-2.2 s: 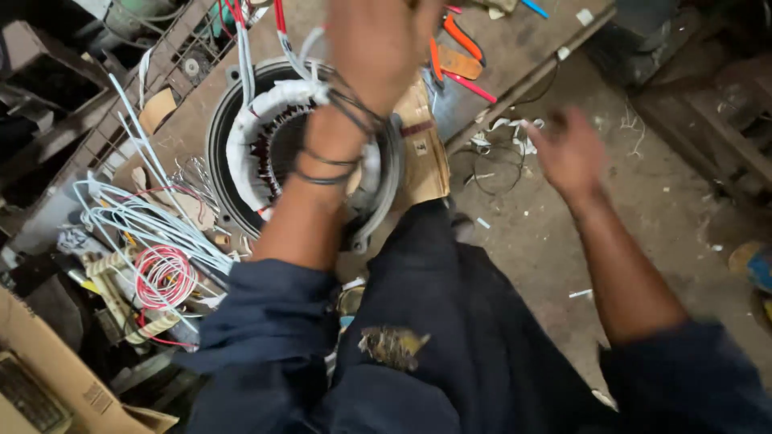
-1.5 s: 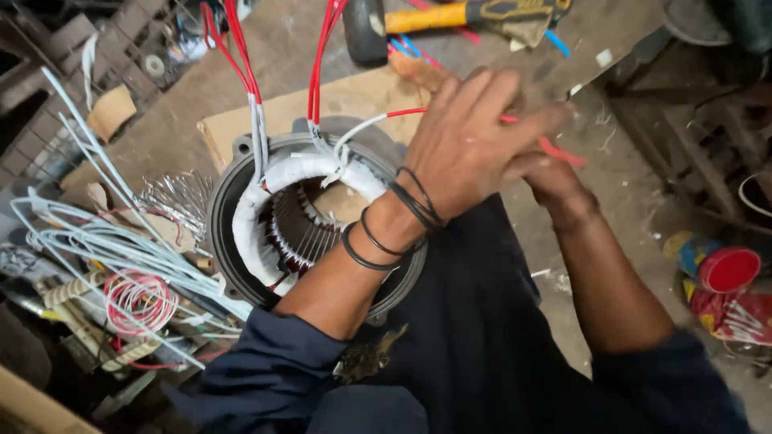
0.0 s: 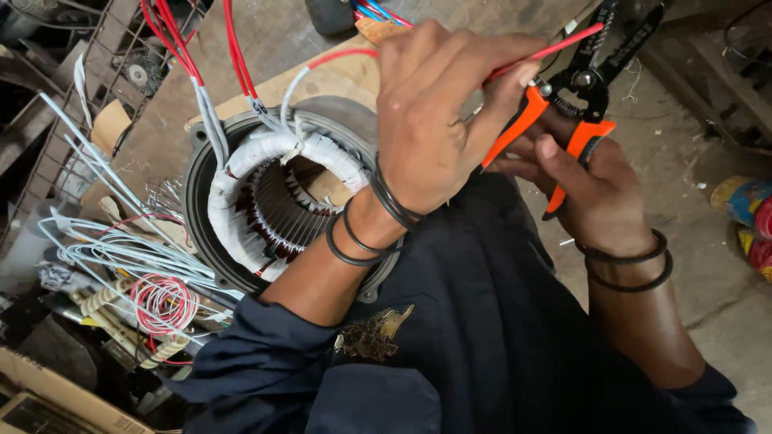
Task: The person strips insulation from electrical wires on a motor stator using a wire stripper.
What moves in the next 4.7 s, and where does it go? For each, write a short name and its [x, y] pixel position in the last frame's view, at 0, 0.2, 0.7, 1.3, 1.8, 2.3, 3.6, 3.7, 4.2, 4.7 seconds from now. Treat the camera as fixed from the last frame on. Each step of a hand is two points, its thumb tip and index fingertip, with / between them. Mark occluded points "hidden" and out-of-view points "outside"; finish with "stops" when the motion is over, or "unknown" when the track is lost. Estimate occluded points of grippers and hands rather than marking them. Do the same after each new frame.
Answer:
orange-handled wire stripper: [577, 96] [576, 96] [563, 114] [553, 110] [552, 116] [545, 122] [530, 113] stops
red lead wire with white sleeve: [372, 54] [385, 64] [385, 88] [379, 76] [377, 81] [371, 81] [367, 83] [369, 86] [371, 82] [363, 88]
left hand: [537, 71]/[542, 41] [517, 60]/[507, 44] [525, 88]/[517, 71] [523, 83]/[525, 58] [520, 90]/[517, 65] [513, 88]/[508, 70] [506, 96]/[501, 72] [504, 95]/[498, 75] [503, 91]/[487, 76] [509, 84]/[498, 71]
right hand: [546, 138]/[513, 100] [545, 144]/[514, 97] [543, 154]/[517, 113] [545, 149]/[506, 117] [538, 150]/[509, 117] [524, 157]/[506, 130] [514, 141]/[509, 143] [515, 140]/[510, 142] [506, 139]/[510, 140] [506, 147]/[505, 150]

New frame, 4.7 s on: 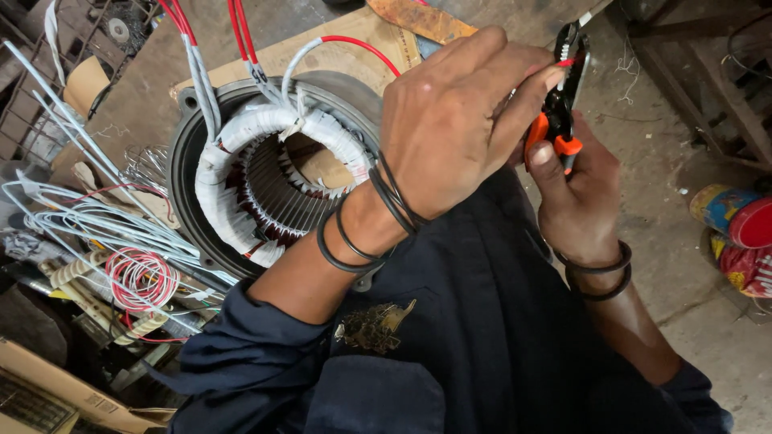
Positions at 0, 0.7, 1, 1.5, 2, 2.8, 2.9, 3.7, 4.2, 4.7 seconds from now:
orange-handled wire stripper: [558, 111] [556, 109] [559, 108] [563, 118] [578, 114] [561, 123] [561, 123] [568, 113] [628, 107] [579, 123]
red lead wire with white sleeve: [392, 68] [399, 67] [406, 67] [407, 66] [398, 52] [392, 58] [391, 58] [390, 49] [389, 67] [398, 87]
left hand: [556, 77]/[544, 61] [552, 82]/[533, 65] [540, 96]/[525, 70] [545, 102]/[528, 89] [568, 137]/[520, 98] [543, 79]/[520, 70] [546, 88]/[522, 68] [563, 138]/[514, 85] [574, 80]/[509, 72] [559, 121]/[533, 88]
right hand: [535, 145]/[526, 147] [533, 138]/[528, 130] [531, 143]/[538, 125] [547, 156]/[535, 128] [550, 153]/[537, 146] [540, 153]/[534, 152] [539, 155]/[539, 150] [541, 152]/[546, 143] [619, 129]/[593, 93] [578, 150]/[527, 154]

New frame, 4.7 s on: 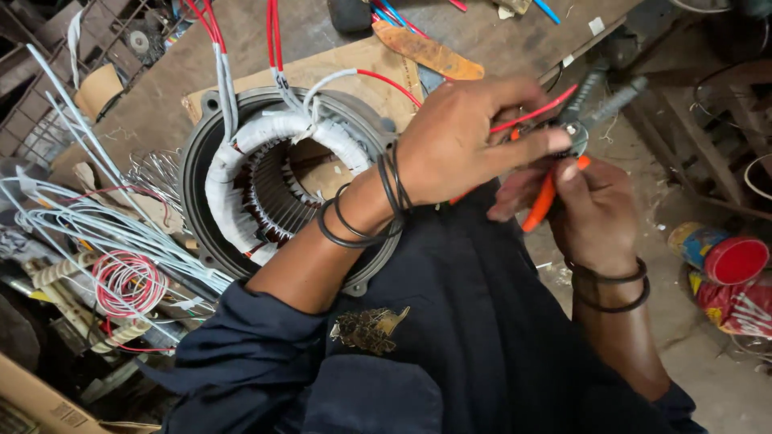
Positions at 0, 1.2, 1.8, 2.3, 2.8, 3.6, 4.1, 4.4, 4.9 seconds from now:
orange-handled wire stripper: [572, 139] [574, 130] [558, 137] [557, 134] [557, 135] [564, 132] [621, 108] [626, 105] [603, 120]
red lead wire with white sleeve: [414, 99] [429, 75] [428, 70] [426, 69] [426, 68] [412, 71] [411, 70] [404, 68] [376, 42]
left hand: [556, 132]/[533, 105] [554, 106]/[543, 86] [554, 104]/[540, 86] [552, 102]/[537, 83] [548, 102]/[537, 81] [556, 130]/[540, 71] [579, 110]/[527, 62] [579, 85]/[517, 54] [549, 84]/outside
right hand: [572, 162]/[525, 167] [555, 151]/[528, 131] [547, 160]/[515, 144] [555, 167]/[525, 148] [538, 168]/[532, 142] [535, 162]/[546, 128] [608, 132]/[577, 123] [625, 123]/[589, 88] [610, 137]/[555, 127]

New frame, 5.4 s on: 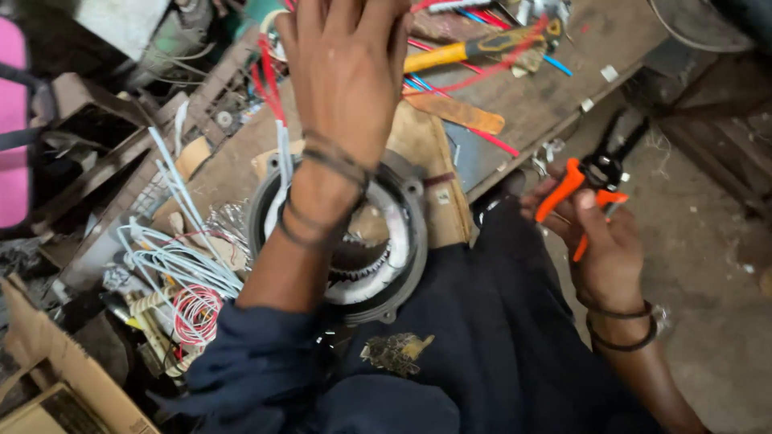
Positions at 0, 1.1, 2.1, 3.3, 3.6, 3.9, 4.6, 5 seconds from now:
orange-handled wire stripper: [598, 172] [533, 153] [545, 153] [542, 158] [543, 157] [543, 153] stops
red lead wire with white sleeve: hidden [375, 135] [384, 133] [389, 130] [390, 131] [398, 132] stops
right hand: [588, 192]/[559, 170] [530, 186]/[507, 157] [519, 165]/[595, 107] [523, 172]/[589, 113] [527, 172]/[584, 116] [525, 168]/[571, 122] [525, 167]/[581, 114] [521, 169]/[576, 108]

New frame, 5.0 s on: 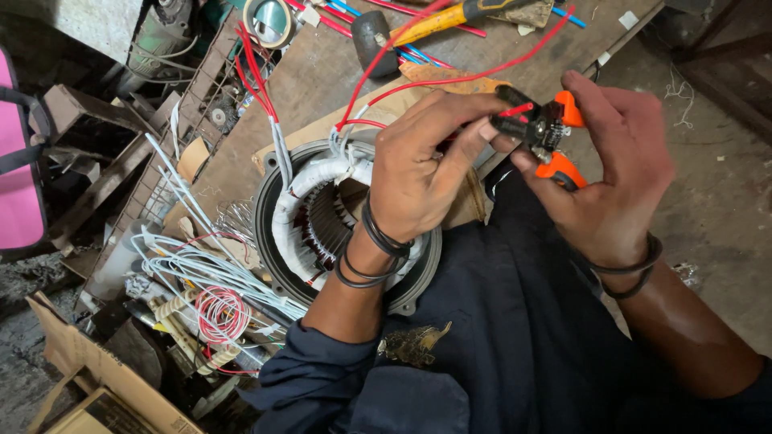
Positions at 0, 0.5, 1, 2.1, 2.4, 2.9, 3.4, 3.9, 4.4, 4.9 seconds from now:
orange-handled wire stripper: [542, 130] [537, 132] [535, 140] [597, 148] [616, 137] [589, 133] [568, 129] [546, 123] [521, 120] [537, 122]
red lead wire with white sleeve: [379, 124] [370, 123] [364, 119] [366, 56] stops
red lead wire with white sleeve: [391, 42] [391, 42] [391, 42] hidden hidden [380, 154] [377, 152] [371, 148] [380, 153] [369, 147]
left hand: [486, 126]/[492, 108] [481, 119]/[483, 107] [521, 155]/[459, 115] outside outside [510, 130]/[499, 124] [496, 117]/[483, 113] [510, 153]/[497, 123] [519, 173]/[535, 135] [500, 139]/[494, 114]
right hand: [516, 152]/[570, 79] [518, 156]/[560, 99] [513, 175]/[535, 114] [561, 165]/[592, 149] [584, 161]/[562, 164] [564, 164]/[537, 176] [539, 158]/[523, 168] [525, 144]/[531, 131] [523, 149]/[534, 119] [515, 148]/[515, 141]

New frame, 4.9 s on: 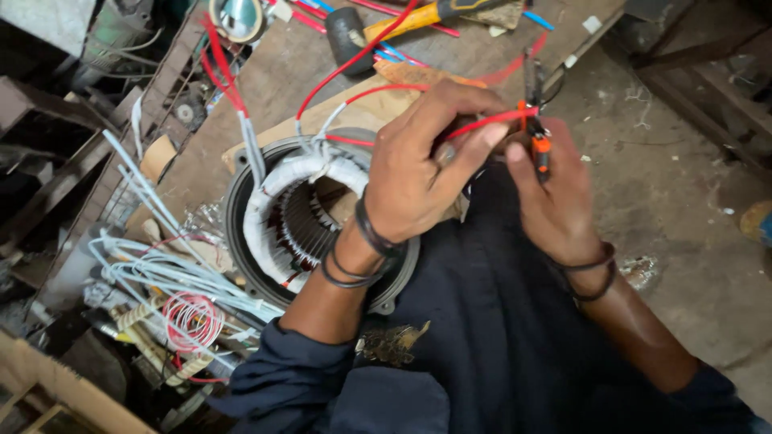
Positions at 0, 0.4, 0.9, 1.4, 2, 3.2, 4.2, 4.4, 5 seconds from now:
orange-handled wire stripper: [534, 121] [527, 143] [533, 140] [537, 132] [541, 137] [542, 126] [538, 138] [534, 140] [513, 139]
red lead wire with white sleeve: [368, 143] [366, 141] [366, 138] [367, 136] [368, 137] [389, 136] [374, 132] [375, 131] [367, 139]
left hand: [505, 138]/[499, 111] [495, 115]/[493, 91] [503, 119]/[498, 103] [480, 122]/[484, 104] [480, 135]/[479, 120] [505, 126]/[497, 108] [511, 130]/[492, 94] [501, 131]/[488, 103] [483, 110]/[474, 104]
right hand: [512, 147]/[511, 140] [510, 175]/[485, 164] [508, 164]/[513, 122] [531, 168]/[560, 153] [549, 166]/[564, 152] [518, 152]/[533, 114] [521, 158]/[539, 155] [518, 162]/[526, 160] [494, 165]/[489, 156]

